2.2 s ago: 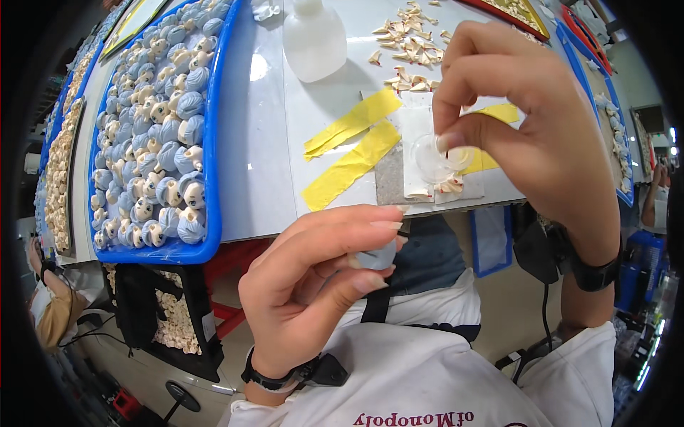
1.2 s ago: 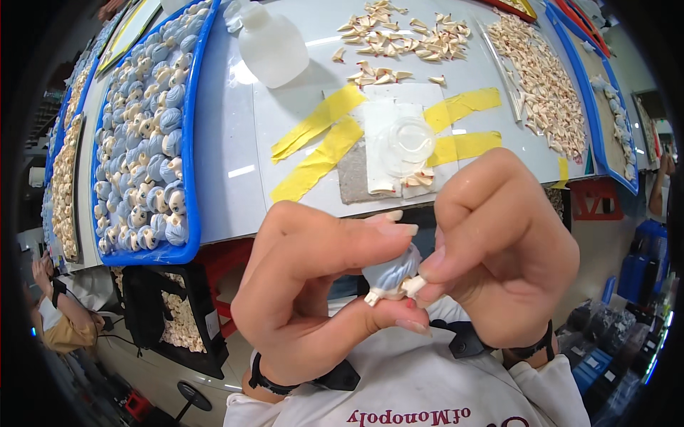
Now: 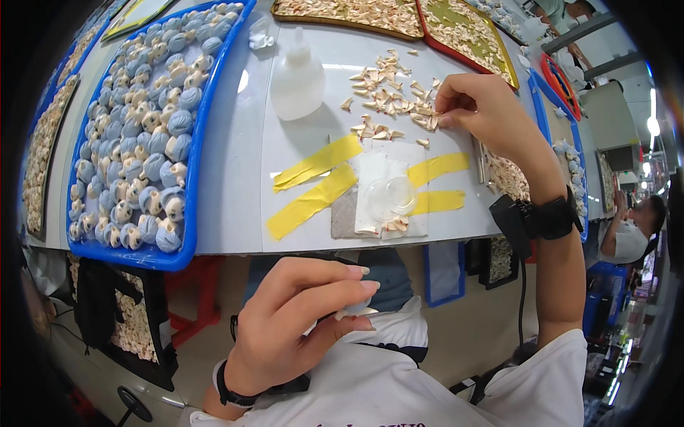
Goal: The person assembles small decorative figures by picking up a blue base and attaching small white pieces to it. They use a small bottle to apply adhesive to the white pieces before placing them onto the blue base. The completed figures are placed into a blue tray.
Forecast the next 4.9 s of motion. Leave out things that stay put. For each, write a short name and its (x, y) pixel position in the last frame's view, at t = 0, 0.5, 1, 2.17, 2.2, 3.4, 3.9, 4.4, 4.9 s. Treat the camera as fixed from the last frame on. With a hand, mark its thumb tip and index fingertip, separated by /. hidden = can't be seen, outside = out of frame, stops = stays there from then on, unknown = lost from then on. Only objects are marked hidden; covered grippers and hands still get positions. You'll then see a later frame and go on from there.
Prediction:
blue-haired doll head: (354, 305) (354, 307) (360, 304) (342, 270) (342, 272) (380, 302) (476, 232) (578, 190) hidden
small white pointed piece with red tip: (367, 311) (366, 314) (370, 313) (343, 294) (343, 293) (358, 306) hidden hidden hidden
small white pointed piece with red tip: hidden hidden hidden (407, 189) (410, 186) (395, 305) hidden hidden hidden
left hand: (376, 327)/(365, 288) (366, 326)/(371, 289) (378, 339)/(366, 287) (360, 324)/(346, 277) (360, 322)/(346, 275) (411, 348)/(365, 266) (403, 288)/(388, 244) (80, 205)/(68, 172) (118, 157)/(115, 125)
right hand: (447, 121)/(446, 110) (502, 111)/(499, 105) (540, 184)/(529, 172) (430, 196)/(433, 189) (429, 193)/(432, 187) (402, 303)/(417, 298) (470, 252)/(474, 211) (576, 201)/(577, 188) (523, 156)/(524, 149)

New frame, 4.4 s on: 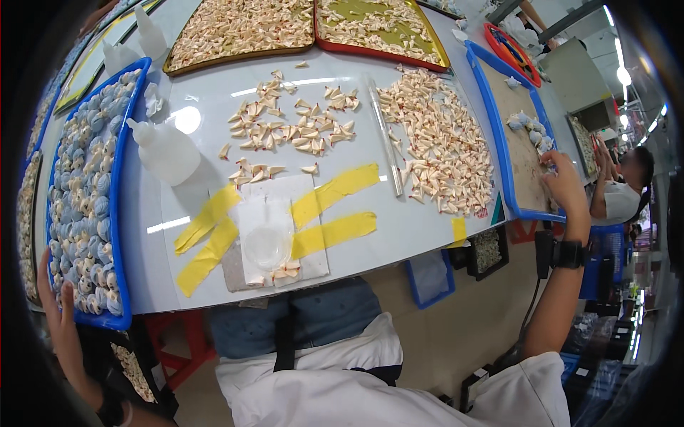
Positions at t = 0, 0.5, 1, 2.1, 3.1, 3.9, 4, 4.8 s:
blue-haired doll head: hidden hidden hidden (137, 340) (209, 314) (236, 331) (239, 333) (202, 313)
small white pointed piece with red tip: hidden hidden hidden hidden (289, 256) (275, 351) (273, 355) (211, 317)
left hand: (59, 281)/(45, 253) (76, 237)/(69, 206) (72, 232)/(65, 220) (172, 375)/(126, 332) (236, 353)/(203, 293) (261, 374)/(226, 303) (263, 374)/(229, 307) (229, 359)/(192, 285)
right hand: (547, 176)/(546, 161) (465, 143)/(464, 134) (457, 144)/(459, 137) (471, 169)/(481, 162) (307, 240)/(285, 223) (272, 342)/(288, 318) (269, 348)/(286, 325) (347, 147)/(349, 126)

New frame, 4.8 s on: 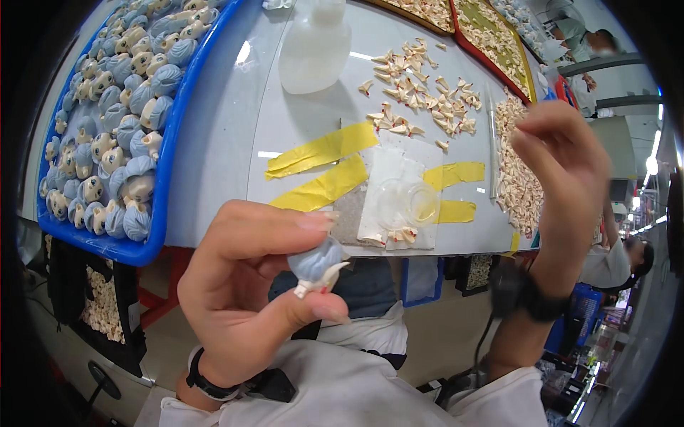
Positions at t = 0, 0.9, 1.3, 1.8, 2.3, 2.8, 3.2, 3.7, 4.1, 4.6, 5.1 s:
blue-haired doll head: (316, 264) (309, 271) (339, 295) (321, 287) (312, 273) (301, 270) (327, 284) (332, 289) (315, 289) (327, 285) (339, 280)
small white pointed piece with red tip: (333, 272) (328, 282) (357, 305) (338, 297) (328, 283) (318, 281) (342, 294) (341, 302) (325, 300) (340, 297) (356, 294)
small white pointed piece with red tip: hidden hidden hidden hidden (434, 115) (477, 129) (525, 150) (599, 195) (549, 184) (428, 200) (422, 215)
left hand: (356, 331)/(298, 222) (347, 319)/(292, 228) (359, 335)/(331, 259) (347, 329)/(318, 253) (335, 314)/(312, 239) (324, 310)/(300, 237) (349, 323)/(323, 248) (356, 328)/(325, 252) (347, 334)/(315, 249) (351, 338)/(331, 305) (359, 355)/(341, 309)
right hand: (505, 146)/(514, 131) (473, 119)/(473, 108) (461, 125)/(461, 116) (477, 121)/(480, 112) (455, 114)/(452, 104) (523, 148)/(521, 141) (530, 218)/(540, 204) (608, 216)/(602, 185) (556, 204)/(560, 180) (453, 201)/(456, 192) (449, 214)/(454, 208)

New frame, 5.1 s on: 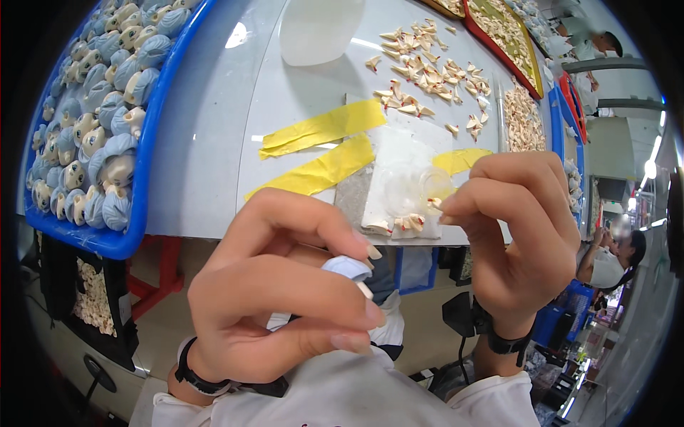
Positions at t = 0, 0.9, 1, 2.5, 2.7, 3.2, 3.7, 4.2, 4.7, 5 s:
blue-haired doll head: (346, 273) (372, 325) (371, 323) (572, 185) hidden hidden hidden hidden hidden hidden
translucent glue bottle: (320, 27) (320, 27) (320, 27) (320, 27) (320, 27) (322, 26) (478, 46) (520, 182) (529, 163) (540, 168)
small white pointed piece with red tip: (364, 289) (342, 326) (341, 325) hidden hidden hidden hidden hidden hidden hidden
small white pointed piece with red tip: (435, 203) (390, 324) (387, 323) hidden hidden hidden hidden hidden hidden hidden
left hand: (367, 357)/(348, 307) (391, 401)/(347, 286) (391, 400)/(348, 287) (76, 163)/(62, 118) (89, 136)/(76, 95) (102, 128)/(101, 74) (113, 91)/(106, 39) (94, 89)/(90, 64) (96, 88)/(96, 58) (96, 89)/(96, 58)
right hand: (463, 203)/(471, 197) (396, 320)/(424, 331) (397, 315)/(421, 327) (568, 196)/(573, 178) (574, 174)/(575, 150) (350, 57)/(334, 15) (493, 67)/(453, 22) (524, 203)/(507, 143) (549, 172)/(515, 126) (548, 184)/(525, 135)

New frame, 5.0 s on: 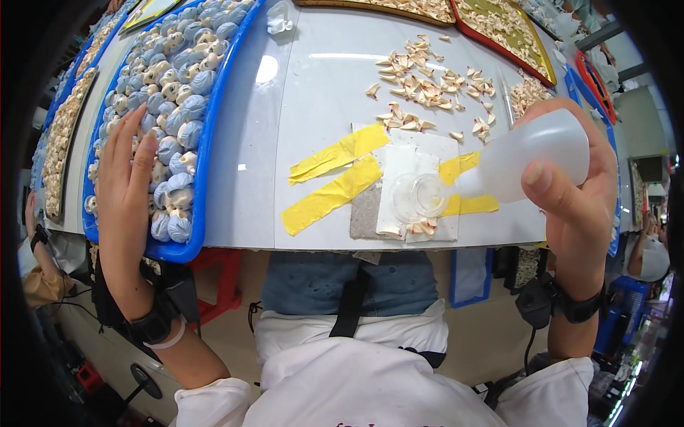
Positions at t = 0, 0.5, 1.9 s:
translucent glue bottle: (529, 157) (535, 155) (363, 34)
right hand: (527, 171)/(515, 127) (538, 163)/(524, 123) (457, 76)/(415, 56)

